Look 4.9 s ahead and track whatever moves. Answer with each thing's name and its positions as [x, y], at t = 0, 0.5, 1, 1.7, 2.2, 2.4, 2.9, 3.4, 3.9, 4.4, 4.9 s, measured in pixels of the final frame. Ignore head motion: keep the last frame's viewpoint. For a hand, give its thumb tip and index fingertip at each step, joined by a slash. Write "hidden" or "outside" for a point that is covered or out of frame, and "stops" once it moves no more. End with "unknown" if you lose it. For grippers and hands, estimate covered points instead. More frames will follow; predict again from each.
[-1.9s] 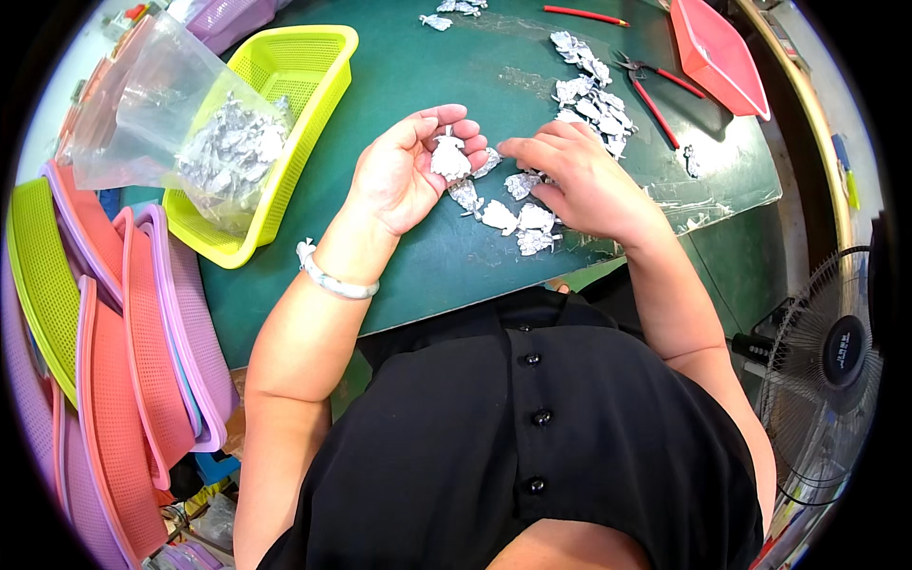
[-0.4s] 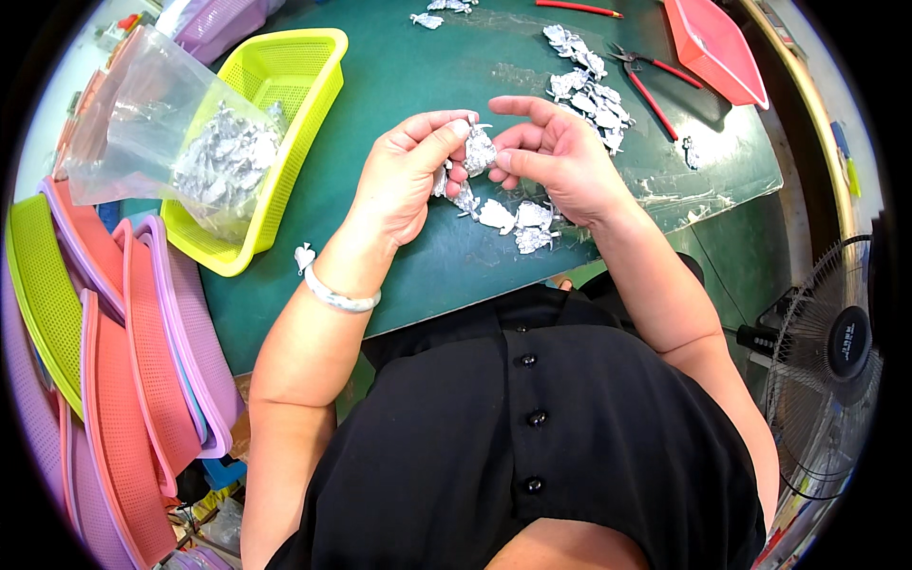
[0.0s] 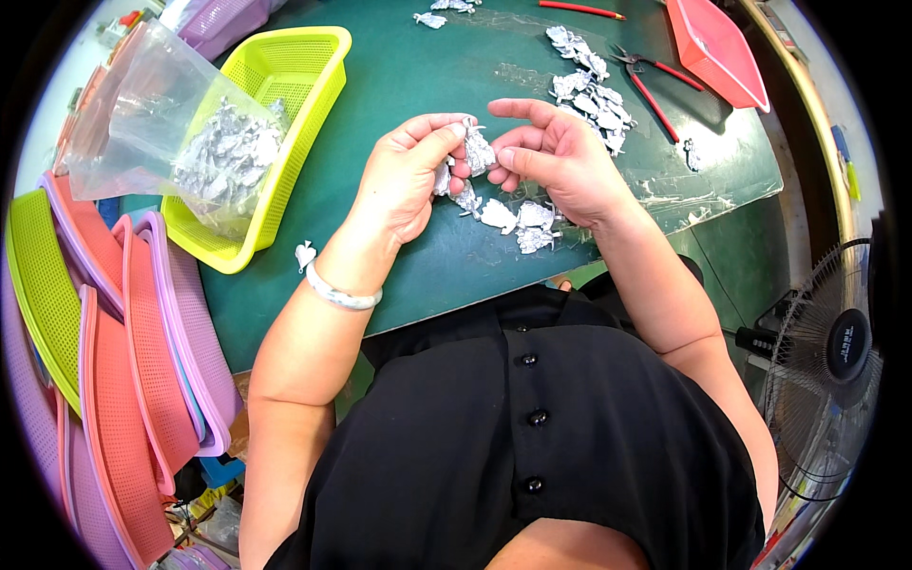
bunch of silver metal pieces: [443, 178] [436, 165] [441, 164] [454, 192] [462, 195] [457, 182] [448, 163] [450, 199] [455, 201] [447, 187] [413, 155]
small silver metal piece: [477, 150] [446, 145] hidden hidden hidden hidden hidden hidden hidden hidden hidden
small silver metal piece: [483, 160] [483, 160] [486, 162] [498, 170] [494, 166] [479, 162] hidden hidden hidden hidden hidden
small silver metal piece: [499, 215] [499, 215] [499, 215] [499, 215] [499, 215] [499, 215] [497, 210] [500, 176] [500, 165] [478, 146] hidden
left hand: [457, 124]/[473, 124] [422, 116]/[455, 120] [429, 115]/[457, 124] [488, 157]/[487, 156] [495, 151]/[495, 157] [476, 137]/[488, 147] [444, 115]/[468, 124] [490, 162]/[491, 167] [489, 157]/[506, 173] [474, 143]/[474, 140] [420, 116]/[435, 95]
right hand: [504, 154]/[493, 114] [511, 162]/[492, 117] [515, 149]/[494, 112] [517, 142]/[498, 86] [501, 134]/[489, 85] [504, 125]/[493, 77] [508, 221]/[495, 174] [515, 161]/[502, 93] [501, 131]/[497, 73] [515, 130]/[502, 81] [486, 203]/[464, 148]

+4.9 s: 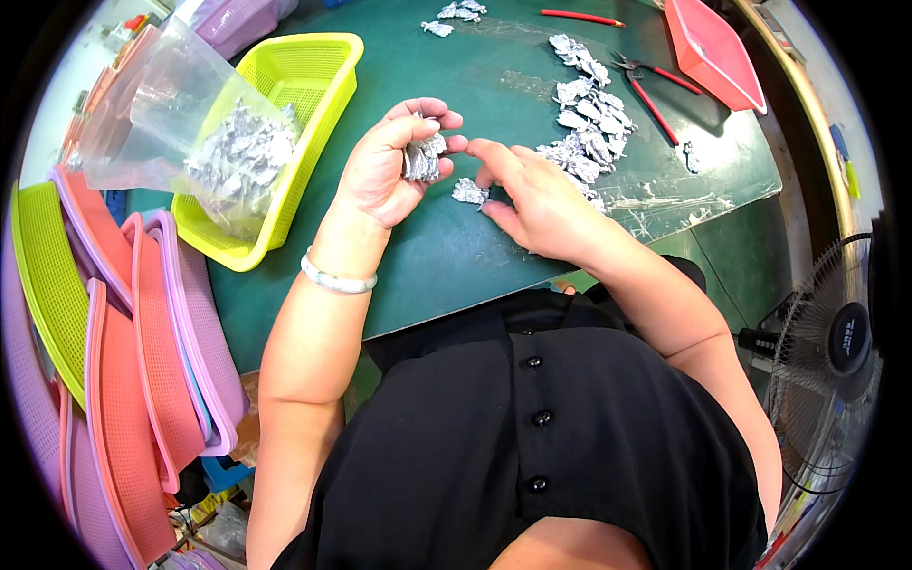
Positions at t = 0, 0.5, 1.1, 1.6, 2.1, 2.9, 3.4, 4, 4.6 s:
bunch of silver metal pieces: [423, 158] [444, 206] [451, 191] [457, 180] [454, 172] hidden hidden hidden hidden
small silver metal piece: [469, 192] [498, 186] [494, 148] [486, 152] hidden hidden hidden hidden hidden
left hand: [431, 121]/[444, 101] [486, 185]/[485, 189] [483, 151]/[483, 152] [469, 126]/[490, 138] [467, 133]/[480, 133] [146, 87]/[145, 85] [497, 166]/[497, 145] [506, 180]/[499, 169] [503, 143]/[508, 146]
right hand: [493, 206]/[473, 152] [522, 166]/[488, 105] [519, 150]/[509, 103] [508, 155]/[502, 97] [552, 246]/[526, 177] [525, 215]/[512, 149] [553, 184]/[543, 135] [551, 175]/[540, 128] [547, 164]/[539, 116]

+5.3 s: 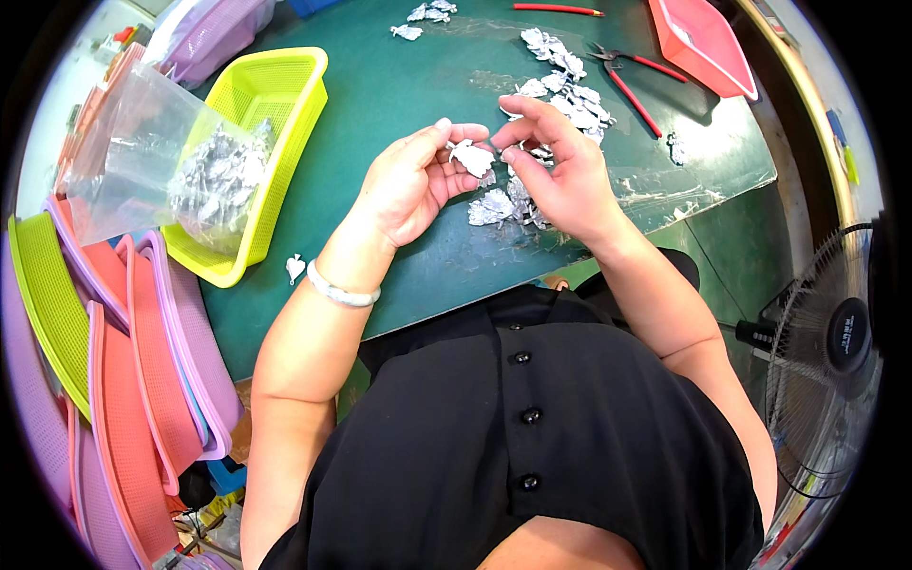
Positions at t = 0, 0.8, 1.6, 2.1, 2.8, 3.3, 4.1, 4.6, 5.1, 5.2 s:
bunch of silver metal pieces: hidden hidden [446, 164] [432, 156] [449, 177] [453, 182] [437, 166] stops
small silver metal piece: hidden [483, 176] [469, 157] [439, 153] hidden hidden hidden hidden hidden hidden
small silver metal piece: hidden hidden hidden [498, 195] [485, 144] [490, 153] [445, 160] hidden hidden hidden
left hand: [441, 121]/[481, 134] [476, 160]/[478, 155] [437, 115]/[473, 124] [421, 110]/[460, 115] [471, 143]/[470, 143] [475, 146]/[473, 148] [421, 105]/[469, 129] [415, 100]/[469, 127] [430, 116]/[468, 128] [430, 115]/[468, 128]
right hand: [509, 158]/[504, 106] [506, 171]/[476, 110] [506, 167]/[497, 105] [517, 194]/[493, 152] [516, 147]/[508, 100] [510, 147]/[504, 100] [513, 209]/[493, 148] [513, 217]/[483, 153] stops

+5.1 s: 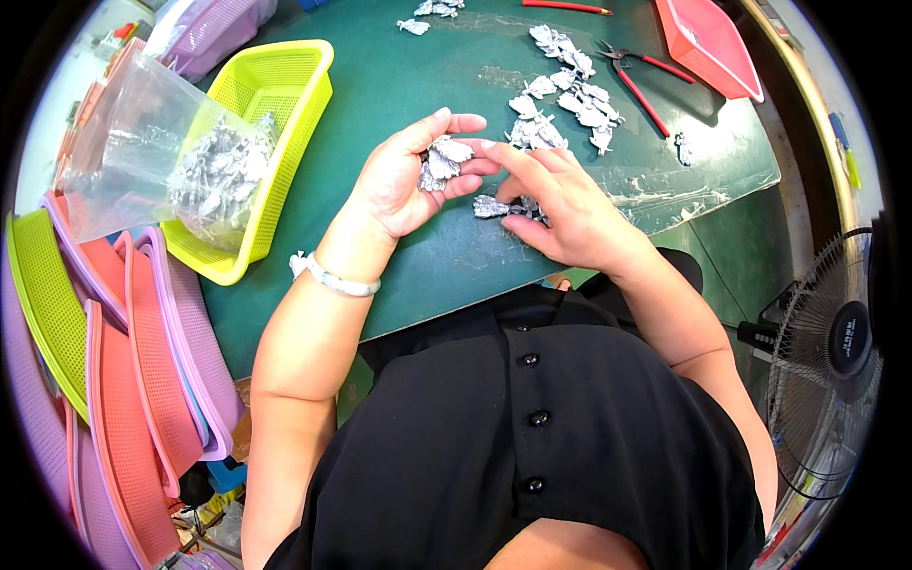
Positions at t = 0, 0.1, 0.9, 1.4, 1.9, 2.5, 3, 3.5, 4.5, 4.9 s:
bunch of silver metal pieces: [443, 162] [443, 162] [457, 176] [463, 183] [463, 189] [456, 169] [458, 179] [442, 173] [443, 159] [438, 155]
small silver metal piece: [490, 207] [490, 206] [498, 168] [499, 162] [503, 161] [462, 158] [481, 153] [478, 151] [489, 110] [479, 119]
left hand: [439, 111]/[478, 124] [439, 110]/[478, 124] [461, 117]/[500, 139] [470, 132]/[499, 153] [473, 143]/[497, 153] [455, 118]/[484, 134] [467, 122]/[496, 141] [465, 127]/[472, 140] [468, 169]/[456, 162] [452, 123]/[462, 108]
right hand: [516, 220]/[491, 153] [518, 217]/[492, 154] [524, 145]/[504, 84] [512, 123]/[490, 60] [491, 124]/[471, 68] [484, 183]/[469, 139] [492, 152]/[485, 108] [508, 137]/[489, 112] [515, 108]/[501, 82] [505, 112]/[494, 89]

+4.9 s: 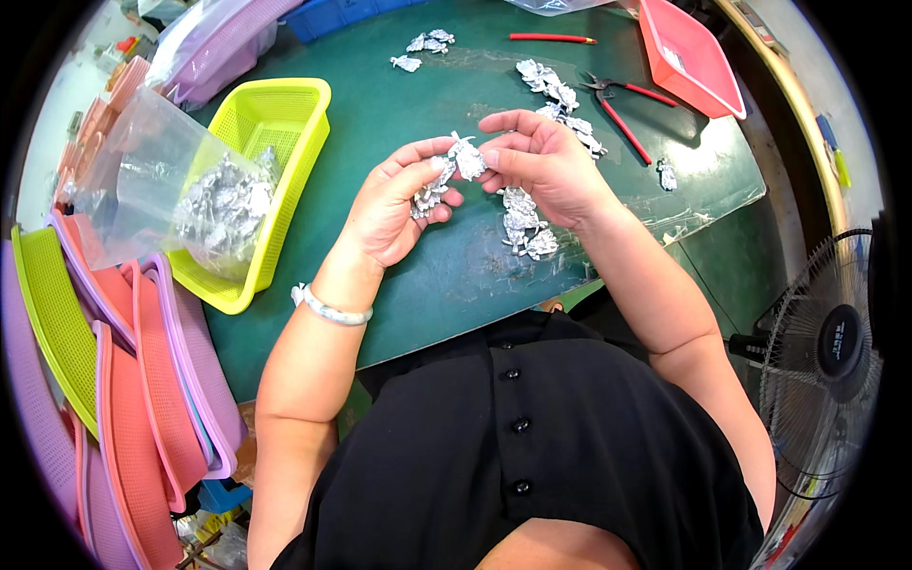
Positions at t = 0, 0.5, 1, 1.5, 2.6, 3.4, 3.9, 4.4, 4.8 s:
small silver metal piece: hidden [483, 222] [478, 224] [458, 162] hidden hidden hidden hidden hidden
small silver metal piece: hidden hidden hidden hidden hidden [502, 142] [466, 183] [464, 175] [464, 175]
left hand: [441, 163]/[451, 148] [434, 161]/[436, 154] [457, 193]/[465, 185] [453, 174]/[455, 178] [435, 164]/[450, 155] [415, 142]/[454, 151] [451, 170]/[452, 177] [445, 164]/[447, 170] [451, 162]/[460, 165]
right hand: [491, 152]/[481, 128] [479, 174]/[470, 147] [501, 220]/[470, 189] [489, 146]/[471, 112] [406, 23]/[404, 12] [516, 133]/[500, 113] [468, 155]/[447, 132] [488, 171]/[469, 142] [483, 177]/[471, 136]

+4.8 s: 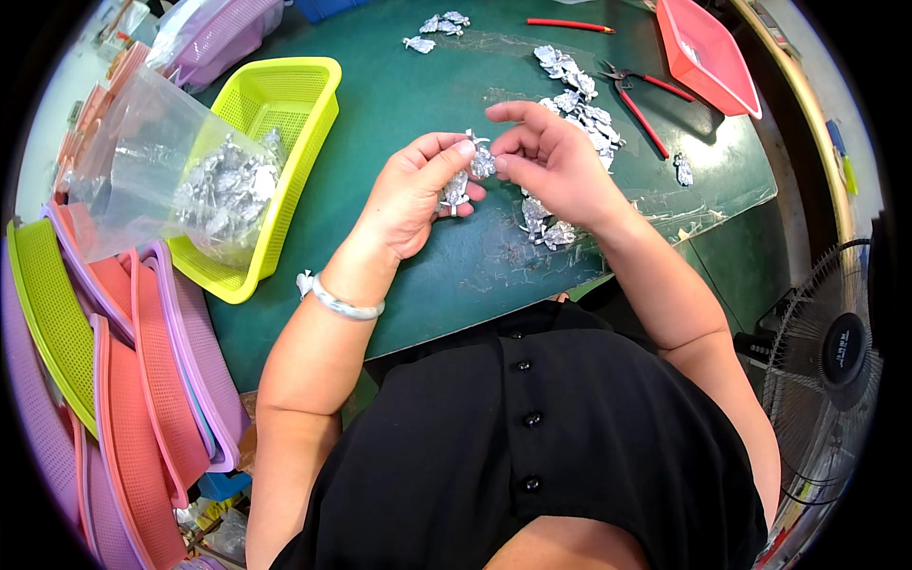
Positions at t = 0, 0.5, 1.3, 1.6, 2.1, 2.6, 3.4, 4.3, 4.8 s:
bunch of silver metal pieces: [455, 191] [451, 189] [451, 191] [458, 212] [451, 199] [451, 201] [453, 184] [460, 200] [462, 203]
small silver metal piece: [480, 161] [461, 177] hidden hidden hidden hidden hidden hidden hidden
small silver metal piece: hidden [525, 159] [519, 179] [496, 183] [485, 163] [488, 166] [469, 167] hidden hidden
small silver metal piece: hidden hidden hidden hidden hidden hidden [523, 157] [519, 158] [494, 178]
left hand: [467, 147]/[476, 151] [441, 149]/[484, 148] [451, 140]/[481, 154] [485, 172]/[490, 177] [470, 155]/[472, 158] [475, 164]/[477, 154] [451, 147]/[479, 139] [487, 169]/[490, 156] [486, 172]/[492, 167]
right hand: [500, 163]/[488, 121] [541, 150]/[523, 120] [529, 151]/[507, 119] [513, 148]/[491, 119] [513, 162]/[494, 134] [508, 165]/[493, 129] [535, 137]/[520, 108] [531, 157]/[514, 119] [495, 152]/[483, 124]

